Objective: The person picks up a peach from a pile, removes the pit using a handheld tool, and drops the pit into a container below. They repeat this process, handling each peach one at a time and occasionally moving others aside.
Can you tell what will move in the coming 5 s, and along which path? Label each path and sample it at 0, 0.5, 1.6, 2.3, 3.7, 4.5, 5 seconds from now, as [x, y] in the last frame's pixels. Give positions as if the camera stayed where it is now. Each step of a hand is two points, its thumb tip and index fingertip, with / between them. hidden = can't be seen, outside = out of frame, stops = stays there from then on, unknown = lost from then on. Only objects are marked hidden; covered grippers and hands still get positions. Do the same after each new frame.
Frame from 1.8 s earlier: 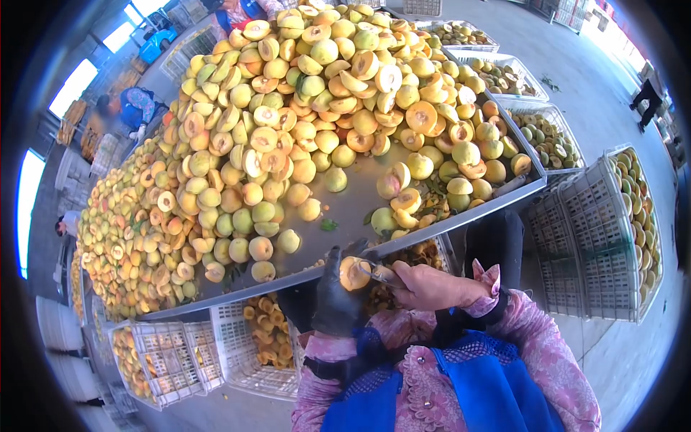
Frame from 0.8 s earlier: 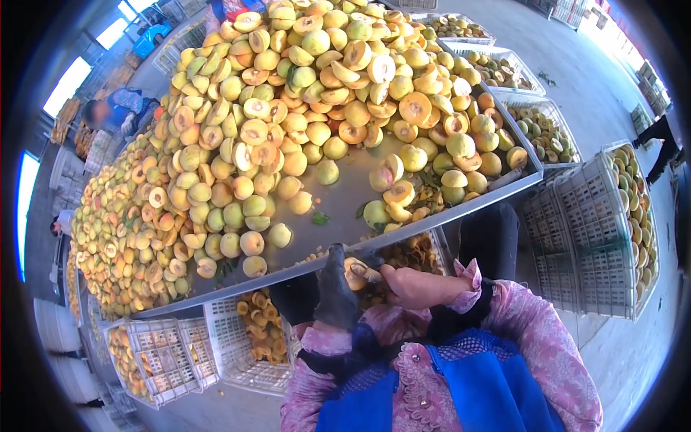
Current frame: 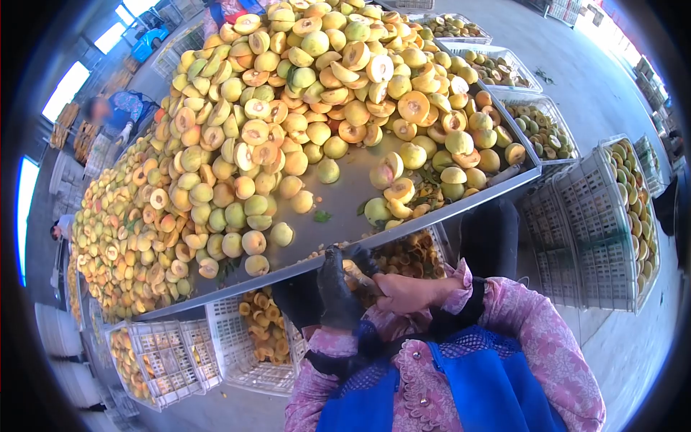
metal pitting tool: [367, 282] [371, 285] [382, 291] [409, 274] hidden [411, 256] [392, 258]
orange-yellow peach half: [352, 273] [355, 272] [367, 280] [378, 233] hidden hidden hidden
green-skinned peach half: [378, 212] [378, 212] [378, 212] [378, 212] [378, 212] [357, 230] [367, 253]
left hand: [351, 264]/[345, 248] [335, 251]/[355, 249] [362, 268]/[369, 264] [386, 223]/[383, 206] [265, 275]/[248, 268] [381, 225]/[370, 205] [374, 242]/[369, 223]
right hand: [378, 303]/[379, 293] [379, 304]/[387, 307] [399, 312]/[403, 313] [419, 287]/[422, 277] [431, 289]/[419, 283] [423, 279]/[423, 265] [403, 280]/[409, 265]

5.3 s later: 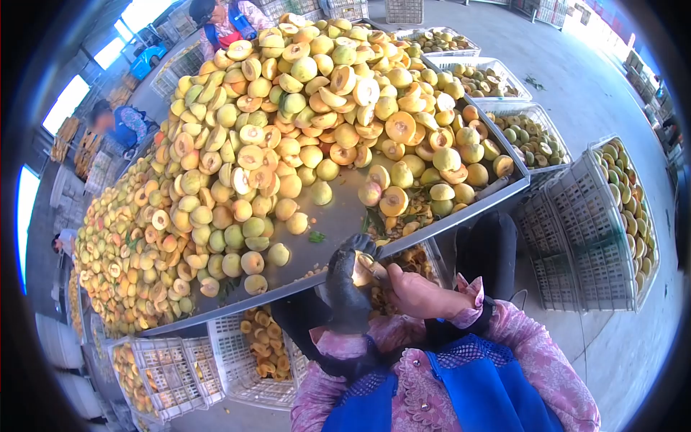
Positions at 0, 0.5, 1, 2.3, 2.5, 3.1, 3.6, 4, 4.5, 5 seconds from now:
metal pitting tool: [378, 271] [373, 273] [369, 275] [364, 277] [363, 282] [360, 291] [360, 297] [361, 301] [358, 304] [365, 301]
green-skinned peach half: [362, 270] [362, 269] [359, 268] [351, 276] [351, 276] [350, 284] [351, 292] [348, 294] [350, 298] [356, 296]
left hand: [363, 259]/[359, 240] [364, 259]/[360, 243] [368, 261]/[359, 246] [352, 264]/[356, 253] [362, 267]/[351, 252] [365, 279]/[357, 266] [363, 290]/[355, 275] [352, 291]/[349, 277] [356, 291]/[351, 284] [359, 291]/[357, 280]
right hand: [390, 293]/[396, 280] [384, 294]/[387, 282] [379, 297]/[383, 286] [379, 299]/[380, 287] [375, 302]/[375, 291] [368, 313]/[371, 305] [368, 315]/[373, 310] [368, 315]/[371, 313] [370, 321]/[377, 320] [376, 316]/[381, 317]

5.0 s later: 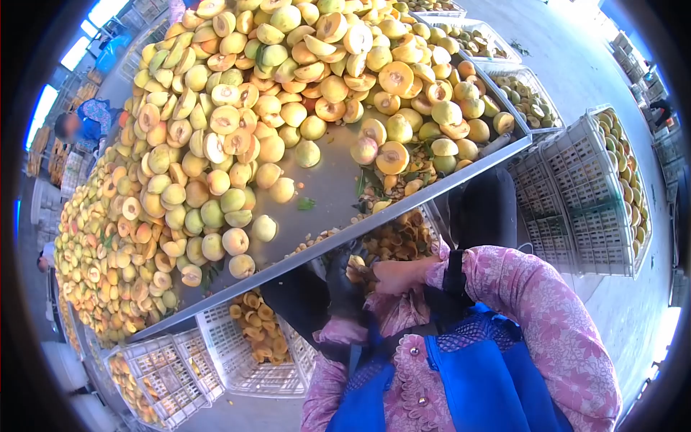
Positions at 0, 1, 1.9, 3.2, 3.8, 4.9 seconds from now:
metal pitting tool: [366, 272] hidden [367, 275] [369, 257] hidden [380, 251]
pale yellow-green peach half: [263, 228] [263, 228] [263, 228] [263, 228] [263, 228] [350, 253]
left hand: [361, 261]/[356, 249] [342, 254]/[351, 245] [348, 253]/[356, 246] [358, 256]/[348, 240] [223, 297]/[205, 291] [346, 236]/[357, 215]
right hand: [380, 287]/[385, 288] [369, 292]/[379, 294] [373, 289]/[381, 292] [382, 275]/[385, 261] [413, 279]/[402, 268] [399, 273]/[399, 253]

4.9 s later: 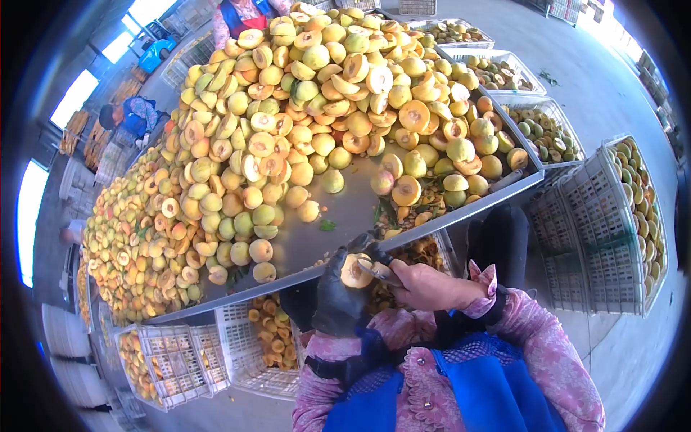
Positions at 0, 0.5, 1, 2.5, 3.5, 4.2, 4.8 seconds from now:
metal pitting tool: [381, 272] [385, 275] [389, 280] hidden [415, 234] [396, 260] [386, 265]
pale yellow-green peach half: [356, 271] [369, 273] [374, 274] hidden hidden hidden hidden
pink-blushed peach half: [382, 183] [382, 183] [382, 183] [382, 183] [381, 243] [366, 257] [374, 261]
left hand: [352, 255]/[364, 239] [385, 272]/[379, 251] [370, 257]/[381, 250] [324, 216]/[314, 206] [396, 239]/[391, 214] [352, 238]/[368, 228] [359, 243]/[373, 234]
right hand: [396, 293]/[398, 276] [399, 294]/[401, 280] [401, 296]/[404, 284] [410, 300]/[407, 285] [410, 260]/[415, 251] [401, 280]/[406, 263] [399, 286]/[402, 272]

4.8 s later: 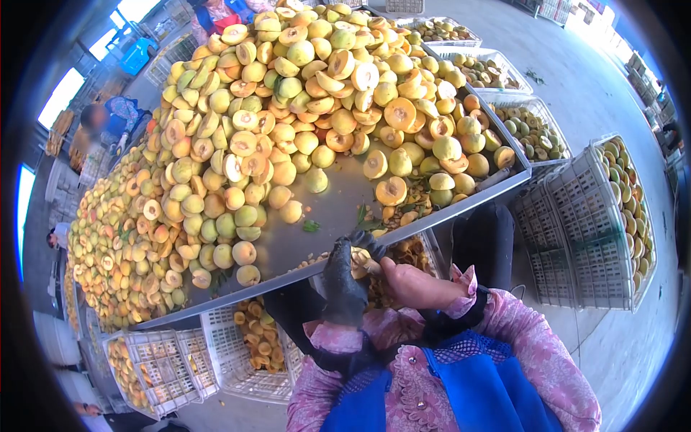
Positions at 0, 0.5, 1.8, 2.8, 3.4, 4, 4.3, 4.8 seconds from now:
metal pitting tool: [373, 267] [373, 280] hidden [420, 214] [393, 244] [391, 254] [386, 260] [381, 267]
yellow peach half: [375, 164] [375, 164] [375, 164] [384, 215] [364, 241] [373, 250] [374, 254] [370, 266]
left hand: [345, 245]/[359, 235] [355, 258]/[369, 256] [250, 268]/[238, 258] [386, 209]/[380, 190] [341, 220]/[371, 208] [375, 239]/[379, 222] [377, 247]/[376, 231] [376, 260]/[371, 238]
right hand: [386, 287]/[389, 273] [385, 294]/[386, 284] [409, 291]/[407, 282] [416, 240]/[416, 227] [403, 265]/[406, 248] [402, 274]/[407, 260] [398, 280]/[401, 269] [398, 285]/[399, 274]

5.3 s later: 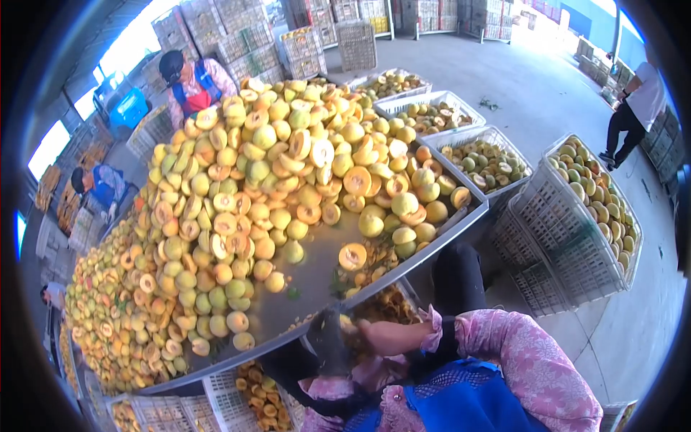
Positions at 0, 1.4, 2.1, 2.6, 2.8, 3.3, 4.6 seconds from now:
metal pitting tool: [352, 328] hidden [318, 342] [328, 342] [333, 347] [338, 351] hidden
yellow peach half: [345, 323] [323, 326] [296, 339] [309, 341] [312, 342] [320, 348] [239, 387]
left hand: [333, 313]/[338, 311] [319, 326]/[310, 316] [282, 329]/[295, 314] [328, 347]/[309, 326] [329, 347]/[315, 328] [342, 350]/[328, 337] [229, 379]/[224, 370]
right hand: [368, 344]/[367, 335] [339, 356]/[343, 345] [329, 358]/[325, 354] [344, 356]/[342, 346] [344, 360]/[343, 353] [350, 367]/[350, 363] [369, 348]/[366, 338]

